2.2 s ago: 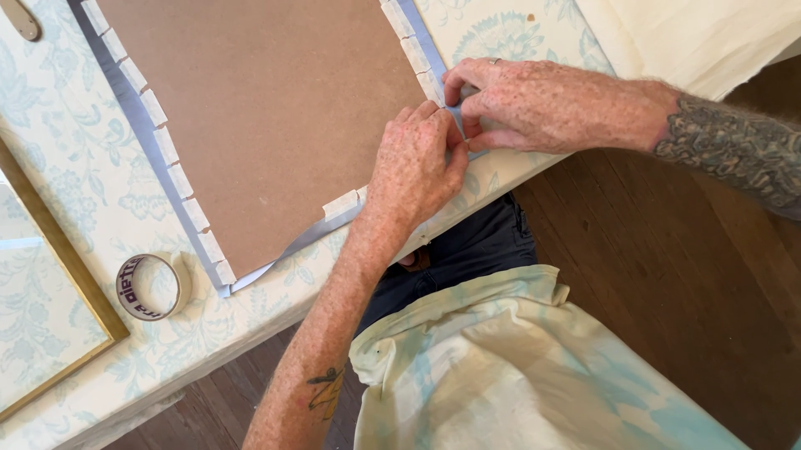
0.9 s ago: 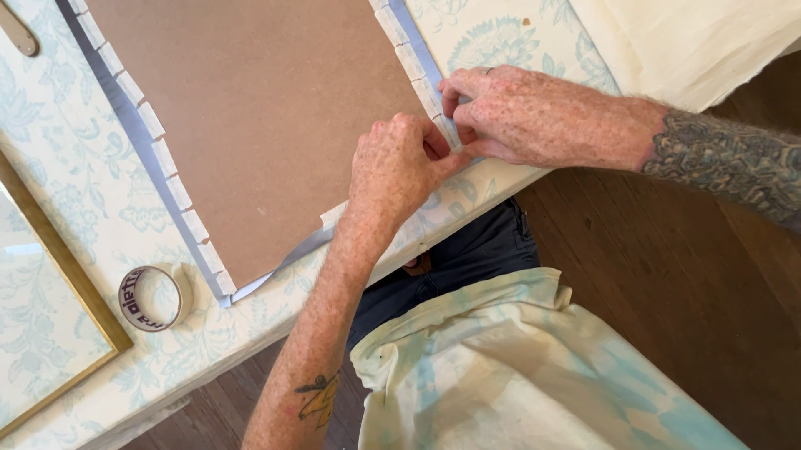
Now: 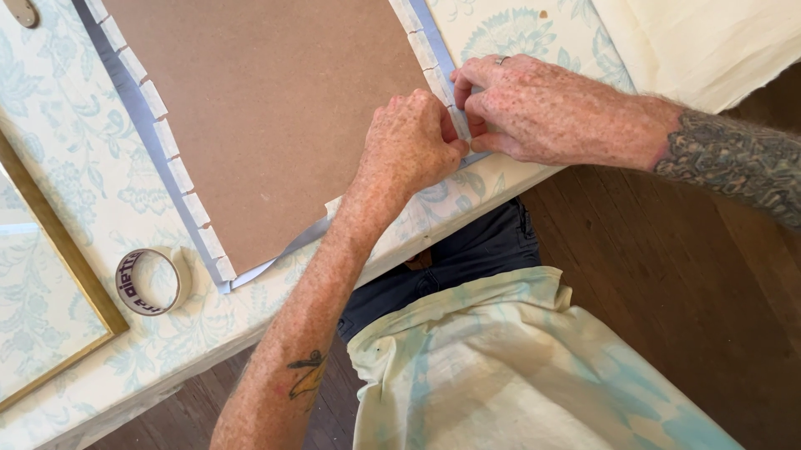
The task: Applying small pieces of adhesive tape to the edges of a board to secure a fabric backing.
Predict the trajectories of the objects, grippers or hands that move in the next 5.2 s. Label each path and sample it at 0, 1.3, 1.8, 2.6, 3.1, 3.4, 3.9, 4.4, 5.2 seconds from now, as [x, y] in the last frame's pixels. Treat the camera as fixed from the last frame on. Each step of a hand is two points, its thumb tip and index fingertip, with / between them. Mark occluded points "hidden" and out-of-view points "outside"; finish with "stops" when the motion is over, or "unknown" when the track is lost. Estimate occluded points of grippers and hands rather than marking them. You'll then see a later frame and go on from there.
roll of masking tape: [153, 280] [153, 280] [153, 280] [153, 280] [153, 280] [153, 280] [153, 280] [153, 280] [129, 306]
left hand: [454, 148]/[450, 151] [446, 155]/[437, 143] [459, 153]/[443, 155] [461, 145]/[445, 150] [457, 194]/[441, 167] [456, 197]/[442, 164] [452, 195]/[440, 163] [197, 292]/[150, 269] [160, 312]/[118, 278]
right hand: [471, 147]/[492, 139] [476, 158]/[492, 107] [477, 153]/[492, 110] [519, 154]/[482, 123] [468, 153]/[484, 139] [491, 124]/[495, 124] [502, 144]/[505, 137] [396, 192]/[379, 166] [162, 276]/[139, 264]

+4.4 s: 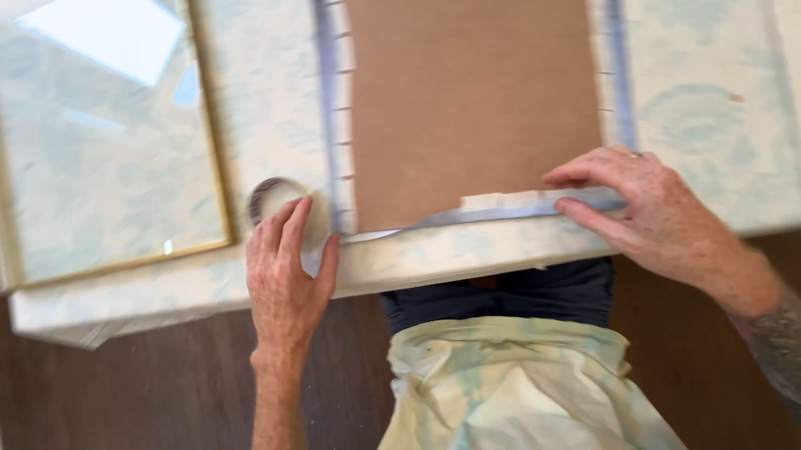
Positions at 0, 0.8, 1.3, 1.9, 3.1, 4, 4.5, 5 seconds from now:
roll of masking tape: [280, 207] [274, 223] [293, 216] [264, 197] [274, 203] stops
small piece of masking tape: hidden hidden [322, 210] [277, 294] [447, 209] stops
left hand: [329, 234]/[308, 199] [291, 240]/[277, 197] [322, 217]/[328, 210] [297, 195]/[303, 181] [448, 206]/[436, 180] [436, 209]/[430, 178] [441, 213]/[436, 183] [425, 211]/[429, 185]
right hand: [557, 211]/[548, 182] [304, 210]/[294, 191] [328, 215]/[323, 206] [287, 301]/[278, 289] [449, 209]/[458, 189] [441, 212]/[450, 193] [439, 215]/[446, 188] [471, 185]/[464, 173]

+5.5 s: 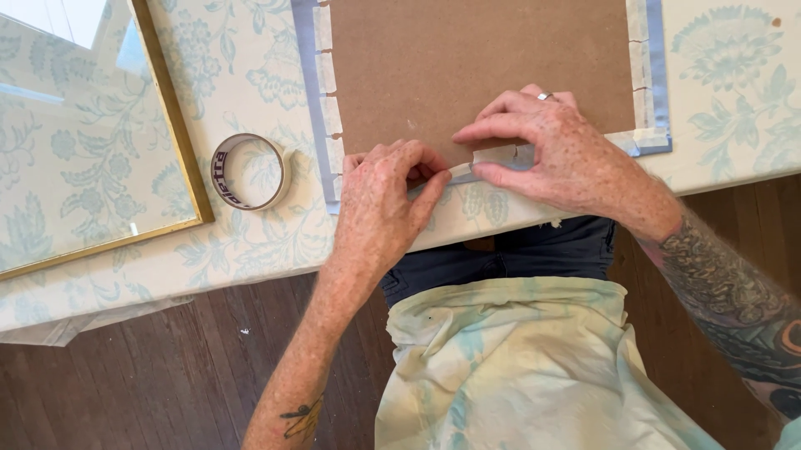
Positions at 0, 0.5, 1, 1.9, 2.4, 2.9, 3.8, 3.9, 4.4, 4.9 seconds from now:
brown board with blue fabric edging: [479, 37] [479, 37] [479, 37] [479, 37] [479, 37] [479, 37] [479, 37] [479, 37] [479, 17] [500, 7]
small piece of masking tape: [459, 171] [452, 171] [449, 171] [448, 168] [447, 168] [444, 167] [447, 175] [450, 176] [478, 162] [478, 162]
left hand: [447, 177]/[439, 181] [451, 177]/[444, 182] [448, 171]/[435, 183] [437, 172]/[428, 174] [437, 167]/[422, 181] [433, 169]/[421, 174] [438, 186]/[409, 187] [437, 186]/[406, 187] [376, 168]/[329, 128] [375, 142]/[341, 109]
right hand: [476, 172]/[458, 147] [454, 181]/[466, 172] [454, 178]/[468, 170] [458, 177]/[470, 164] [452, 173]/[481, 167] [451, 173]/[474, 162] [460, 183]/[475, 153] [466, 181]/[478, 150] [611, 109]/[636, 32] [684, 77]/[700, 18]

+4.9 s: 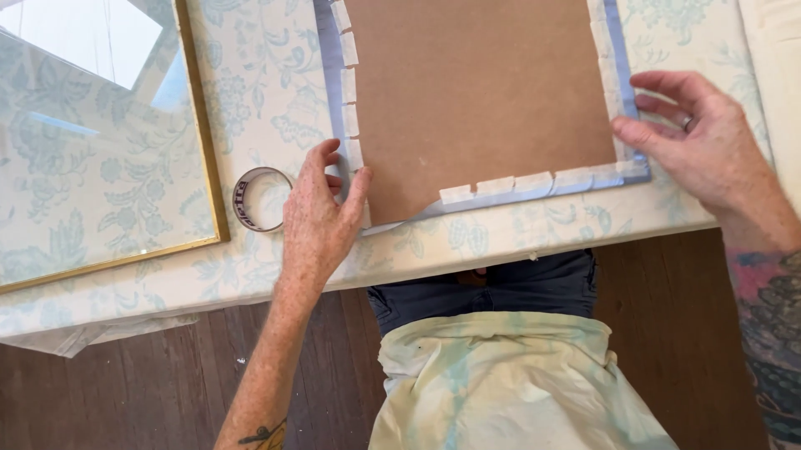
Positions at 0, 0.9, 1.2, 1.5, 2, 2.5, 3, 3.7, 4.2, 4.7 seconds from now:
roll of masking tape: [264, 199] [258, 203] [257, 210] [269, 209] [270, 215] [239, 218] [242, 190] [255, 194] stops
small piece of masking tape: hidden hidden hidden [327, 210] [321, 202] [290, 232] [412, 256] [443, 247] [471, 218] [439, 195]
left hand: [365, 172]/[340, 145] [292, 226]/[280, 198] [294, 228]/[282, 189] [310, 218]/[316, 188] [315, 204]/[321, 203] [269, 188]/[278, 192] [290, 186]/[274, 151] [446, 255]/[433, 229] [436, 243]/[421, 219] [419, 217]/[410, 216]
right hand: [623, 128]/[634, 83] [303, 212]/[271, 171] [296, 198]/[278, 177] [337, 204]/[320, 180] [329, 206]/[325, 199] [294, 233]/[294, 230] [411, 260]/[400, 246] [443, 253]/[446, 246] [482, 226]/[483, 214] [450, 192]/[447, 187]

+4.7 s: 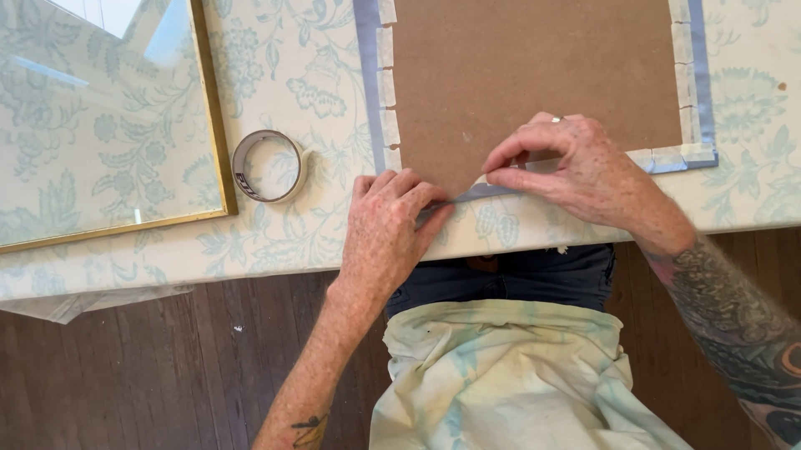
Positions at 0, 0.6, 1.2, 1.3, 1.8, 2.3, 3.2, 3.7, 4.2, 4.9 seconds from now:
small piece of masking tape: [477, 184] [456, 191] [458, 191] [458, 192] [459, 190] [458, 191] [460, 185] [463, 188] stops
left hand: [449, 205]/[440, 203] [439, 204]/[437, 203] [436, 202]/[435, 195] [437, 203]/[434, 194] [434, 202]/[434, 195] [434, 202]/[434, 194] [436, 202]/[433, 194] [436, 203]/[434, 194] [433, 205]/[440, 202] [454, 198]/[449, 201]
right hand: [490, 181]/[487, 176] [476, 186]/[467, 167] [463, 188]/[469, 169] [463, 189]/[472, 167] [461, 189]/[473, 172] [462, 188]/[475, 172] [449, 201]/[467, 169] [490, 157]/[485, 143] [469, 193]/[460, 169] [476, 197]/[475, 188]

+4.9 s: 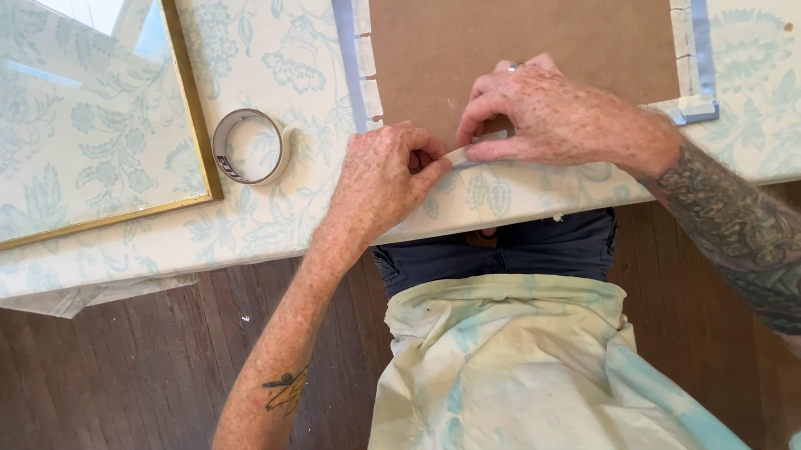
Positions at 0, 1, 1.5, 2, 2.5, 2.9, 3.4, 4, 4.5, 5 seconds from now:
left hand: [445, 163]/[440, 167] [434, 159]/[427, 168] [447, 154]/[426, 167] [446, 151]/[424, 163] [442, 153]/[432, 159] [442, 153]/[434, 159] [442, 150]/[422, 162] [439, 154]/[412, 167] [438, 150]/[414, 160] [440, 150]/[422, 155]
right hand: [467, 160]/[467, 152] [453, 133]/[488, 143] [452, 157]/[472, 150] [452, 157]/[473, 142] [462, 156]/[483, 147] [451, 136]/[496, 143] [453, 157]/[479, 147] [449, 157]/[475, 148] stops

